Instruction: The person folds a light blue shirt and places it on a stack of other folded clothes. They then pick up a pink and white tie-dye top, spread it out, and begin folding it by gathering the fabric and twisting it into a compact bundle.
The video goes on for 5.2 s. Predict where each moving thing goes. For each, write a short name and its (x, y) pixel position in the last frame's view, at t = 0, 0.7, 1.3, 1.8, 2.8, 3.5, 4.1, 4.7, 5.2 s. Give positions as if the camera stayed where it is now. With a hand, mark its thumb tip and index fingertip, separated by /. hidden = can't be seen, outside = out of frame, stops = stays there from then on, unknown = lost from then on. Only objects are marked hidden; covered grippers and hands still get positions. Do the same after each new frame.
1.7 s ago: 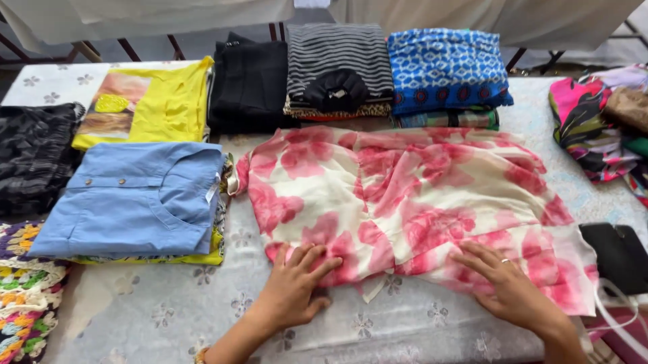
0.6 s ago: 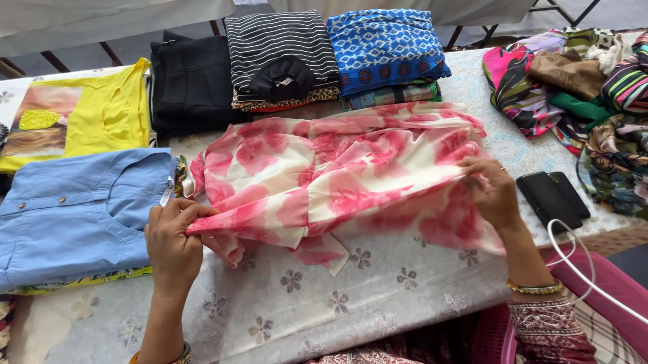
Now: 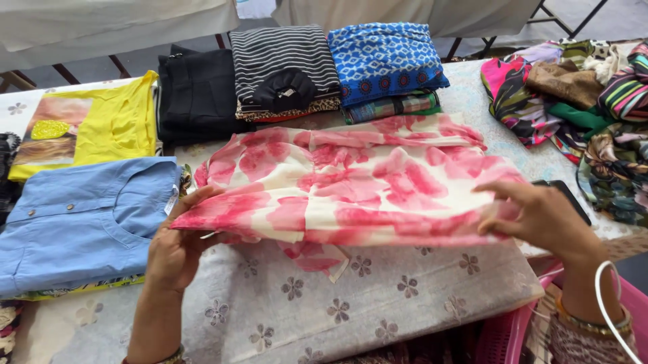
pink and white patterned top: (349, 187) (353, 76) (368, 201) (363, 192) (360, 208) (362, 209) (354, 197) (355, 220) (363, 216)
left hand: (194, 209)/(210, 191) (197, 50)/(202, 49) (228, 289)/(244, 277) (243, 246)/(236, 238) (224, 297)/(225, 267) (276, 202)/(275, 170) (228, 171)/(224, 162) (205, 219)/(212, 217) (210, 252)/(222, 241)
right hand: (480, 228)/(475, 187) (558, 26)/(564, 31) (570, 239)/(560, 226) (487, 170)/(477, 160) (402, 261)/(388, 249) (424, 143)/(410, 131) (459, 121)/(466, 114) (489, 163)/(482, 158) (500, 184)/(490, 171)

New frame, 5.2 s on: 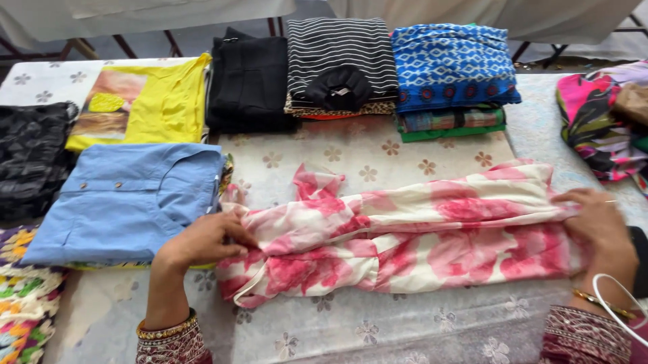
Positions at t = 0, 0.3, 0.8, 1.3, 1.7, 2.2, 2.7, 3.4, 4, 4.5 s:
pink and white patterned top: (400, 235) (397, 234) (393, 232) (386, 211) (390, 212) (399, 216) (397, 215) (396, 211) (384, 224) (387, 218)
left hand: (240, 253)/(253, 242) (313, 195)/(319, 190) (299, 246)/(307, 203) (285, 210)/(278, 193) (260, 206)/(262, 191) (272, 189)/(275, 181) (220, 201)/(219, 170) (242, 243)/(237, 224) (201, 300)/(196, 289) (272, 245)/(266, 234)
right hand: (557, 219)/(548, 203) (509, 184)/(498, 165) (522, 210)/(526, 176) (520, 162)/(529, 156) (538, 166)/(540, 154) (300, 208)/(290, 167) (310, 190)/(302, 165) (329, 266)/(308, 220) (300, 284)/(278, 249) (305, 271)/(291, 245)

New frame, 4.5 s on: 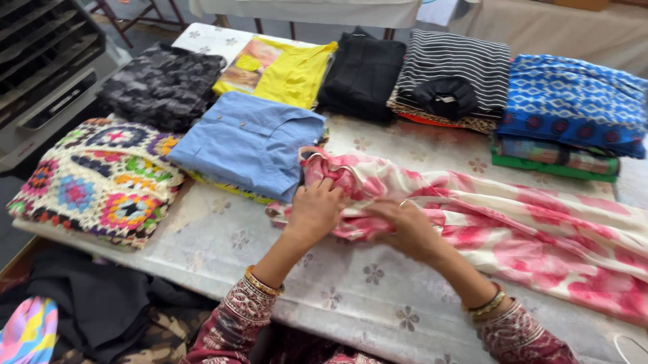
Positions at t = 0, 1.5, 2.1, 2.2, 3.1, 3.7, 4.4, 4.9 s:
pink and white patterned top: (461, 217) (431, 204) (430, 204) (431, 203) (426, 204) (412, 202) (423, 207) (482, 220)
left hand: (344, 207)/(342, 197) (487, 225)/(490, 210) (488, 223)/(489, 214) (489, 222)/(489, 215) (491, 228)/(485, 222) (479, 175)/(463, 153) (476, 200)/(485, 154) (458, 184)/(468, 170)
right hand: (366, 239)/(361, 213) (623, 269)/(641, 226) outside outside (619, 235)/(638, 238) (475, 214)/(487, 188) (540, 216)/(557, 187) (612, 235)/(646, 213)

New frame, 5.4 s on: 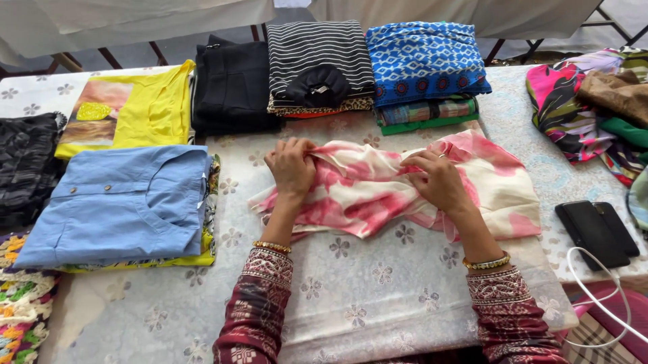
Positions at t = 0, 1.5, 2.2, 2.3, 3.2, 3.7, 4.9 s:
pink and white patterned top: (395, 190) (409, 194) (401, 192) (401, 194) (399, 198) (409, 195) (393, 198)
left hand: (310, 158)/(313, 149) (316, 177)/(294, 146) (297, 174)/(299, 165) (317, 185)/(320, 170) (309, 171)/(317, 151) (338, 195)/(349, 169) (263, 177)/(259, 172)
right hand: (408, 177)/(404, 166) (341, 236)/(335, 228) (357, 210)/(354, 199) (350, 217)/(348, 204) (361, 221)/(356, 201) (355, 221)/(348, 198) (321, 262)/(311, 233)

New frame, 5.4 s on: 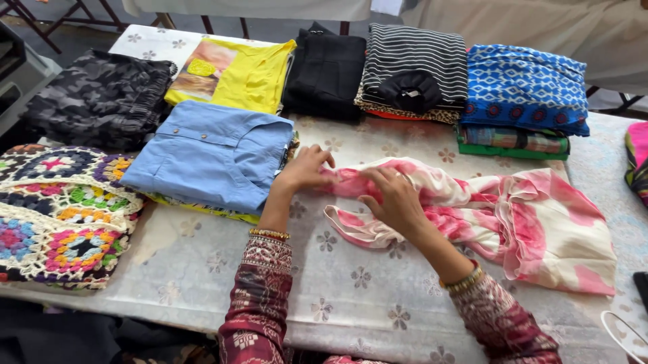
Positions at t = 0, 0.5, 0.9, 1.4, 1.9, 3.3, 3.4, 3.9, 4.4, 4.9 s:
pink and white patterned top: (466, 217) (474, 211) (486, 209) (488, 215) (501, 216) (464, 219) (438, 229) (422, 244) (434, 243) (456, 234)
left hand: (330, 180)/(332, 163) (363, 161)/(369, 126) (337, 231)/(353, 201) (400, 192)/(396, 183) (359, 166)/(360, 165) (345, 201)/(369, 203) (316, 231)/(337, 234) (405, 197)/(418, 189) (453, 186)/(467, 170) (455, 183)/(494, 169)
right hand: (360, 200)/(360, 179) (361, 164)/(360, 159) (436, 176)/(435, 170) (402, 200)/(408, 167) (438, 212)/(438, 198) (383, 247)/(377, 232) (366, 275)/(357, 256) (487, 240)/(492, 214) (504, 224)/(513, 201) (531, 247)/(516, 218)

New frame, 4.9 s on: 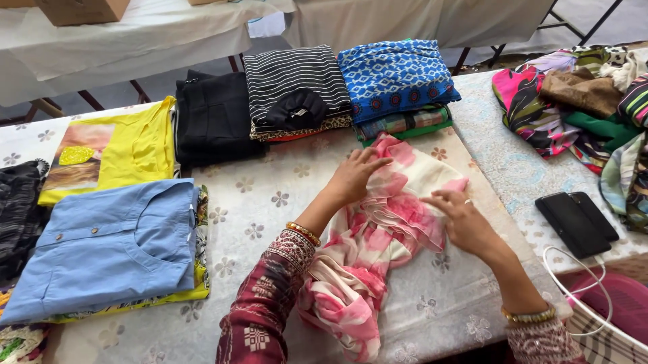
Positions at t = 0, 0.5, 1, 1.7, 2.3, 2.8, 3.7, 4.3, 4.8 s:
pink and white patterned top: (380, 233) (375, 235) (366, 238) (403, 195) (406, 197) (385, 229) (374, 226) stops
left hand: (365, 185)/(391, 161) (362, 208)/(368, 205) (323, 236)/(366, 222) (375, 181)/(374, 174) (376, 203)/(366, 165) (351, 221)/(353, 204) (355, 185)/(355, 182) (353, 190)/(344, 170) (343, 201)/(356, 172)
right hand: (445, 219)/(423, 198) (407, 214)/(405, 208) (395, 282)/(370, 247) (428, 202)/(432, 189) (416, 221)/(450, 181) (413, 221)/(416, 194) (384, 204)/(391, 184) (400, 213)/(395, 201) (379, 217)/(381, 183)

